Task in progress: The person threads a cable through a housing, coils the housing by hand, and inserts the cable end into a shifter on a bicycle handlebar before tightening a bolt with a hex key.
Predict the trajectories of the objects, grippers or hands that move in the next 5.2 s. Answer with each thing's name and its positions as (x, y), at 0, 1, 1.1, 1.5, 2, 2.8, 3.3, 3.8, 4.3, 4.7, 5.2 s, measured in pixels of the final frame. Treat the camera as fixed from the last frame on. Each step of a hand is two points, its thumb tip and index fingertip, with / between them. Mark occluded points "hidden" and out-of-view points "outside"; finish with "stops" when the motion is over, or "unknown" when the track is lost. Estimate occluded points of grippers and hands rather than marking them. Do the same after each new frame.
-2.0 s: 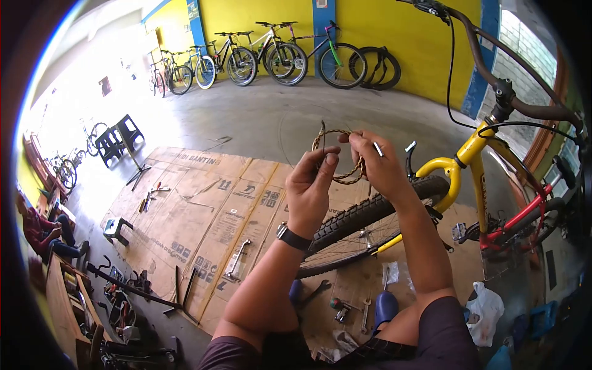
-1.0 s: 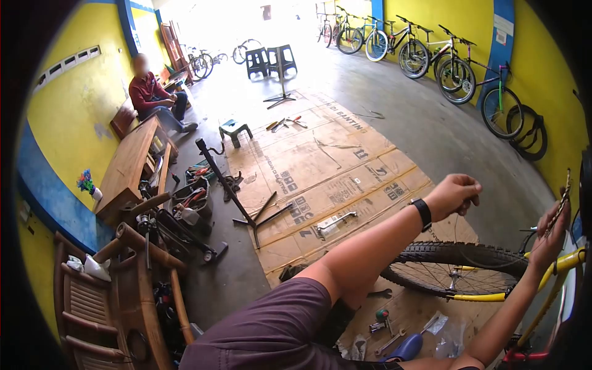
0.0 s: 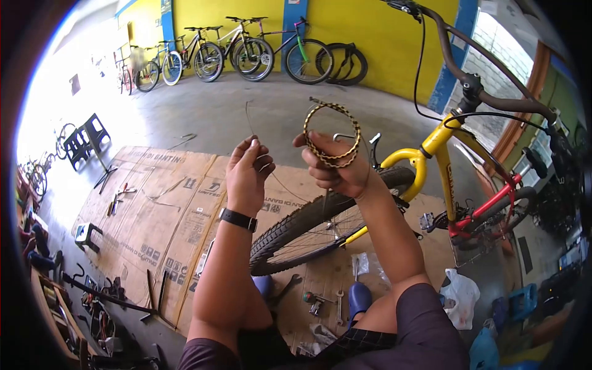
coiled yellow-black cable: (332, 135) (310, 155) (305, 158) (284, 158) (306, 167) (290, 161) (306, 166) (304, 168) (297, 159) (237, 143) (295, 158)
silver L-shaped hex key: (333, 162) (318, 157) (315, 159) (338, 156) (340, 177) (416, 145) (357, 155) (366, 185) (335, 184) (339, 227) (341, 193)
left hand: (254, 144)/(256, 140) (269, 149)/(273, 141) (277, 149)/(275, 141) (268, 138)/(267, 136) (289, 149)/(278, 145) (274, 141)/(269, 133) (291, 147)/(285, 138) (292, 148)/(287, 137) (278, 146)/(269, 135) (224, 135)/(226, 135) (276, 140)/(270, 131)
right hand: (316, 131)/(297, 146) (293, 152)/(283, 174) (290, 156)/(282, 175) (323, 117)/(310, 125) (320, 152)/(319, 130) (403, 131)/(406, 132) (330, 151)/(326, 155) (324, 187)/(319, 194) (312, 184)/(322, 177) (325, 226)/(332, 219) (305, 197)/(321, 194)

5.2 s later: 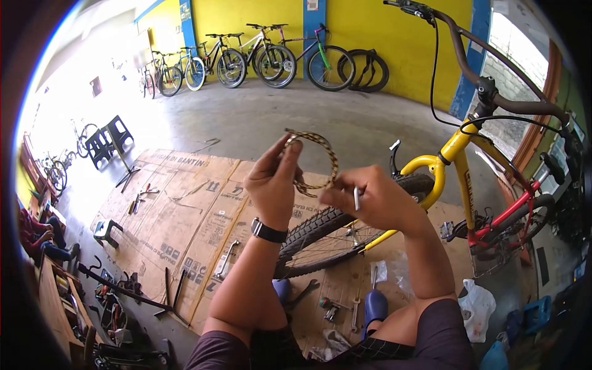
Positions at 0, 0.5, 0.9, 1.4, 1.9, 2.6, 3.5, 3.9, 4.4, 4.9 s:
coiled yellow-black cable: (313, 164) (378, 131) (374, 126) (340, 149) (341, 146) (308, 165) (310, 164) (381, 147) (461, 277) (460, 290)
silver L-shaped hex key: (357, 199) (412, 157) (404, 169) (374, 179) (381, 165) (345, 177) (344, 188) (407, 183) (434, 238) (446, 269)
left hand: (295, 146)/(289, 137) (340, 184)/(333, 142) (299, 153)/(315, 139) (317, 159)/(326, 144) (311, 158)/(318, 144) (283, 148)/(278, 140) (270, 137)/(279, 135) (285, 163)/(292, 143) (234, 171)/(242, 159) (260, 179)/(267, 168)
right hand: (321, 202)/(338, 200) (399, 119)/(391, 146) (394, 129)/(385, 144) (351, 145)/(359, 158) (362, 136)/(359, 141) (325, 153)/(334, 163) (326, 166)/(332, 164) (390, 151)/(389, 145) (458, 271)/(460, 280) (462, 291)/(457, 304)

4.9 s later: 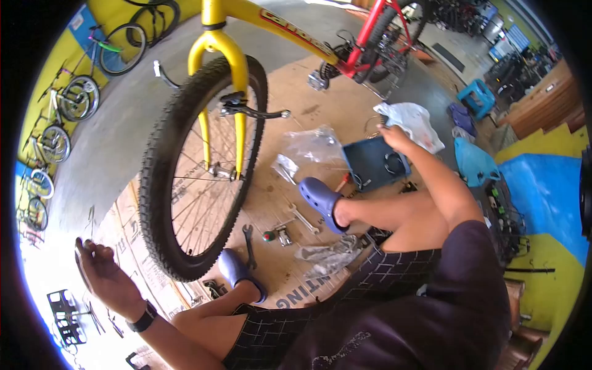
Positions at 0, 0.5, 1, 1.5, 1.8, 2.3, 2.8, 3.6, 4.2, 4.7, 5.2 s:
silver L-shaped hex key: (315, 134) (354, 138) (316, 150) (312, 92) outside outside outside outside hidden hidden hidden
small silver barrel adjuster: hidden hidden (296, 142) (261, 59) hidden hidden hidden hidden hidden hidden hidden
yellow and red bicycle: (264, 18) (264, 18) (264, 18) (264, 18) (264, 18) (256, 15) (252, 16) outside stops
left hand: (83, 254)/(81, 236) (92, 241)/(91, 226) (228, 188)/(219, 175) (226, 185)/(216, 173) (175, 187)/(167, 177) (169, 174)/(141, 153) (173, 178)/(142, 154) (130, 100)/(118, 64) unknown
right hand: (377, 124)/(384, 140) (336, 118)/(329, 123) (303, 147)/(279, 133) (262, 72)/(259, 47) unknown

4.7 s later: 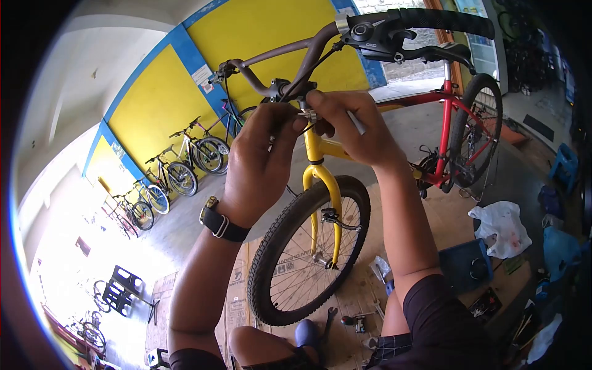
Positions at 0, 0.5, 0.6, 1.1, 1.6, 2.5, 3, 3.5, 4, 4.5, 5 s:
silver L-shaped hex key: (356, 122) (354, 116) (355, 112) (351, 107) (354, 117) (351, 116) (355, 115) (359, 111) (354, 111) (354, 110) (349, 109)
small silver barrel adjuster: (309, 116) (307, 113) (306, 110) (315, 83) (334, 66) (335, 62) (356, 55) stops
left hand: (296, 124)/(293, 115) (294, 123)/(290, 112) (295, 120)/(290, 110) (308, 95)/(304, 80) (326, 77)/(324, 62) (325, 72)/(326, 57) (337, 58)/(340, 47) (327, 44)/(329, 23) (343, 55)/(330, 25) stops
right hand: (312, 109)/(310, 119) (309, 101)/(307, 120) (311, 96)/(307, 117) (327, 80)/(318, 99) (340, 65)/(331, 72) (341, 67)/(338, 67) (347, 64)/(347, 61) (346, 64)/(346, 62) (348, 61)/(346, 57) (344, 60)/(346, 57) (343, 63)/(343, 59)

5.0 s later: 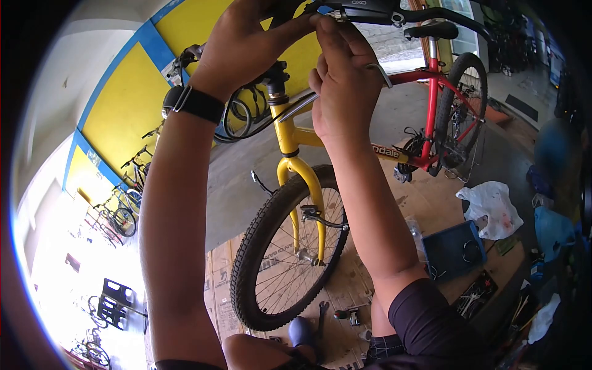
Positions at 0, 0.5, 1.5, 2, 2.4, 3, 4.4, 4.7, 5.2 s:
silver L-shaped hex key: (328, 88) (329, 90) (321, 92) (325, 89) (296, 121) (209, 328) hidden hidden (302, 124)
left hand: (317, 17)/outside (316, 18)/outside (315, 18)/outside (314, 18)/outside (301, 9)/outside (215, 322)/(198, 305) (234, 281)/(226, 272) (235, 199)/(222, 184) (254, 23)/(244, 9)
right hand: (318, 27)/(318, 23) (324, 17)/(317, 22) (320, 21)/(321, 27) (322, 24)/(322, 27) (306, 49)/(315, 80) (229, 363)/(185, 323) (202, 165)/(208, 156) (266, 104)/(262, 89) (298, 70)/(314, 62)

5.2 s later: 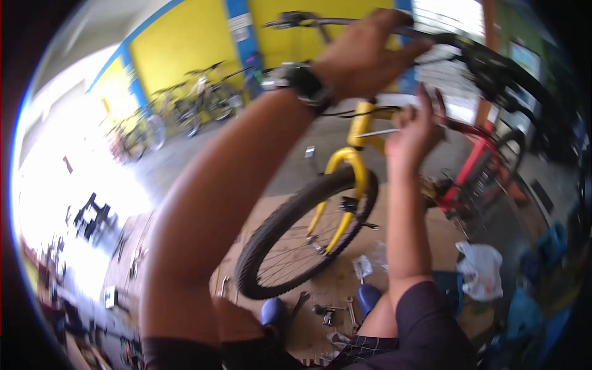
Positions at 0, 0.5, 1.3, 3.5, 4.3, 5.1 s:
silver L-shaped hex key: (398, 130) (438, 127) (448, 120) hidden (445, 119) (443, 117)
small silver barrel adjuster: hidden (467, 75) (481, 85) hidden (478, 83) (479, 82)
yellow and red bicycle: (376, 142) (383, 145) (385, 146) hidden (388, 148) (388, 148)
left hand: (426, 48)/(411, 26) (452, 51)/(447, 42) (463, 57)/(458, 40) unknown
right hand: (418, 91)/(425, 90) (461, 82)/(456, 78) (476, 78)/(466, 80) unknown

